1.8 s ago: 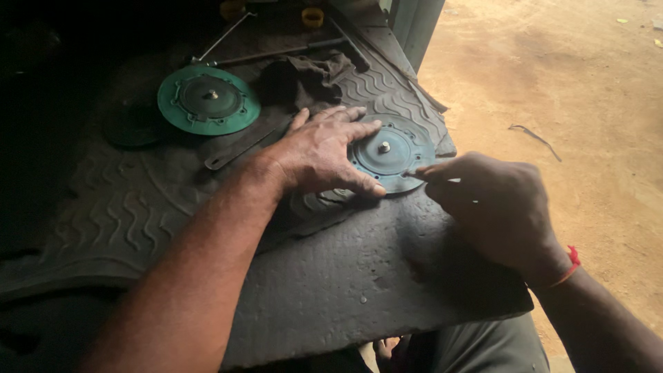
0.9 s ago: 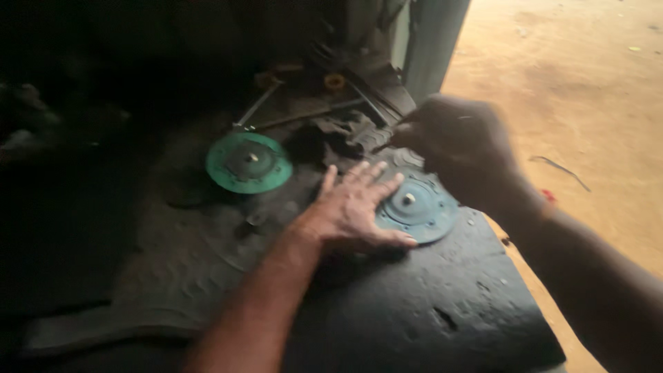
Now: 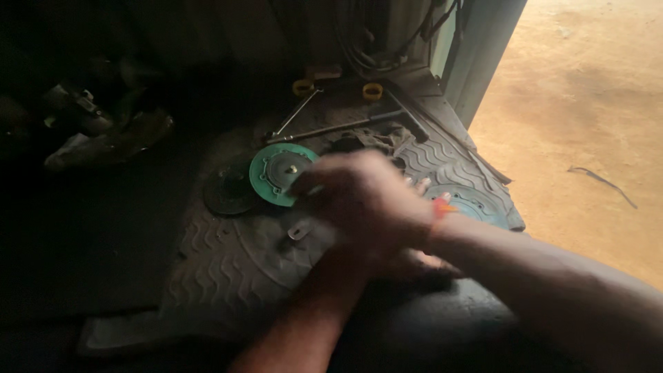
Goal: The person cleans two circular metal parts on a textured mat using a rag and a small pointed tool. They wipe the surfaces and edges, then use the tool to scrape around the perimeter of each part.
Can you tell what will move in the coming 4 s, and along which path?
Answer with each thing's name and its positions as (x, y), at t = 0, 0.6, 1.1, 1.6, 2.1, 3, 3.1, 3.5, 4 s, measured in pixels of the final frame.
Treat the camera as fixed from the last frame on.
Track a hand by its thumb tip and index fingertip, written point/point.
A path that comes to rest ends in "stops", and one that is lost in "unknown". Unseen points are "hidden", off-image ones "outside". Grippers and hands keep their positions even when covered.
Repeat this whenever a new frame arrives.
blue-grey metal disc: (468, 210) (444, 225) (437, 198) (421, 179) stops
green metal disc: (287, 173) (299, 174) (347, 146) (449, 238) stops
small pointed tool: hidden hidden hidden hidden (503, 234) (480, 232) (486, 243) (488, 244) (497, 253)
left hand: (451, 270)/(455, 210) (288, 172)/(253, 149) (305, 131)/(304, 107) (424, 224)/(410, 195) (437, 221)/(410, 195) (439, 212)/(418, 193) stops
right hand: (311, 200)/(314, 163) (459, 234)/(443, 225) (452, 170)/(438, 170) (570, 248)/(562, 229) (527, 257)/(519, 241) (504, 255)/(505, 245) (509, 267)/(510, 258) (507, 268)/(511, 259) (521, 280)/(523, 271)

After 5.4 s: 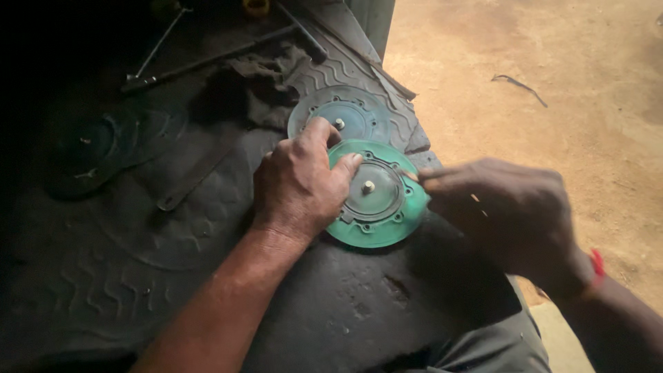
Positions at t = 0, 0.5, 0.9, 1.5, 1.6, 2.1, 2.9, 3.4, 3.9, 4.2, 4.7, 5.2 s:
small pointed tool: (413, 177) (411, 174) (420, 188) (447, 192) (452, 189) (452, 197) (410, 174) (411, 181) (404, 184) (406, 177) (410, 192) (406, 202)
left hand: (358, 157)/(333, 137) (358, 155)/(331, 134) (359, 152)/(331, 129) (355, 146)/(330, 128) (354, 146)/(329, 129) (364, 162)/(330, 126) stops
right hand: (431, 200)/(431, 192) (435, 211)/(430, 191) (448, 232)/(440, 212) (467, 231)/(458, 207) (459, 228)/(453, 200) (478, 236)/(465, 211) (437, 188)/(426, 180) (426, 191)/(416, 182) (429, 197)/(414, 186) (438, 192)/(422, 182) (435, 214)/(414, 195) (435, 232)/(420, 213)

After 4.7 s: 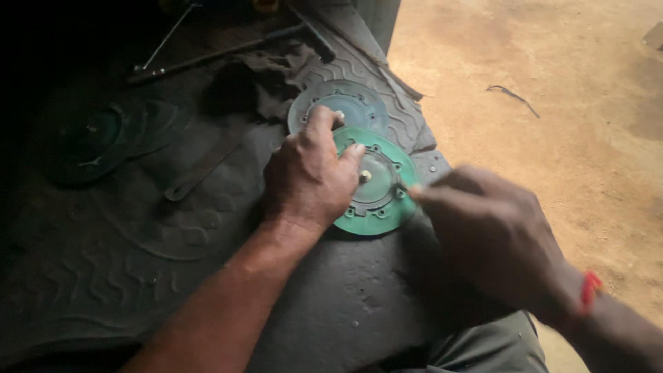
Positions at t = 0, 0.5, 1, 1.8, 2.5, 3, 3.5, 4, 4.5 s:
small pointed tool: (411, 191) (407, 201) (414, 189) (410, 176) (424, 191) (420, 172) (410, 198) (414, 170) (401, 184)
left hand: (361, 148)/(337, 120) (360, 148)/(336, 122) (358, 148)/(335, 123) (358, 143)/(335, 118) (364, 153)/(333, 120) (355, 148)/(341, 113) (352, 144)/(344, 107) (348, 143)/(342, 105) (346, 140)/(340, 100)
right hand: (435, 212)/(416, 194) (435, 231)/(421, 211) (438, 210)/(419, 189) (430, 202)/(415, 184) (446, 214)/(439, 197) (444, 199)/(430, 176) (438, 217)/(418, 201) (442, 195)/(426, 179) (432, 216)/(403, 185)

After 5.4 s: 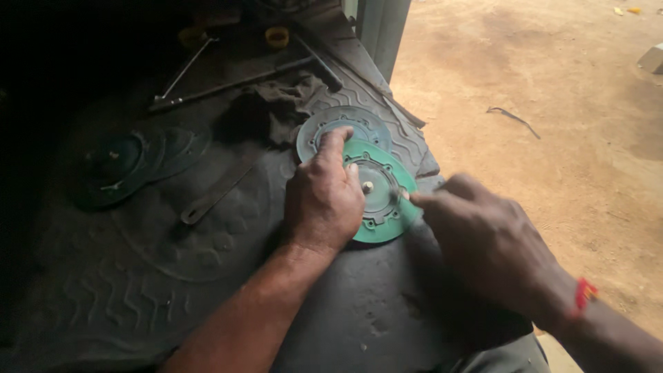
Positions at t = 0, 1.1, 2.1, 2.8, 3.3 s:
small pointed tool: (405, 195) (408, 179) (395, 171) (415, 202) (415, 214)
left hand: (355, 163)/(349, 126) (360, 168)/(354, 134) (356, 167)/(355, 139) (354, 166)/(352, 141) (351, 162)/(347, 134)
right hand: (441, 221)/(422, 206) (436, 191)/(412, 181) (428, 182)/(403, 176) (454, 225)/(429, 212) (446, 237)/(422, 221)

